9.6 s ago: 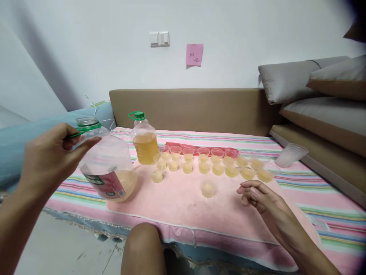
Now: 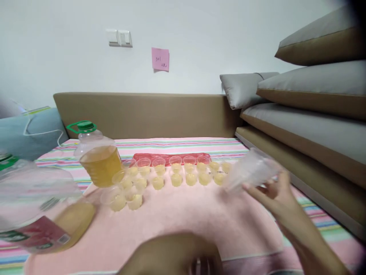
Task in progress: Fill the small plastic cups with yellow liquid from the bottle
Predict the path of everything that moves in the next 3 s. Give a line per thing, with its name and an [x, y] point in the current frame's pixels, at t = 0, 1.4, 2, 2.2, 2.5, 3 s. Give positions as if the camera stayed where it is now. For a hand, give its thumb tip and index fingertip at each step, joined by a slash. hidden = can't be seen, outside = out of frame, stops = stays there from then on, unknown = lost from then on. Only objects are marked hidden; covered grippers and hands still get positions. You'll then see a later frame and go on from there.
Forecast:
stack of empty clear plastic cups: [252, 173] [197, 199] [195, 196] stops
left hand: outside [201, 210]/[184, 179] [197, 204]/[181, 178] [196, 203]/[180, 177] [196, 203]/[179, 180] [197, 200]/[179, 182]
right hand: [242, 182]/[262, 161] [200, 206]/[210, 182] [202, 206]/[207, 188] [202, 205]/[205, 189] stops

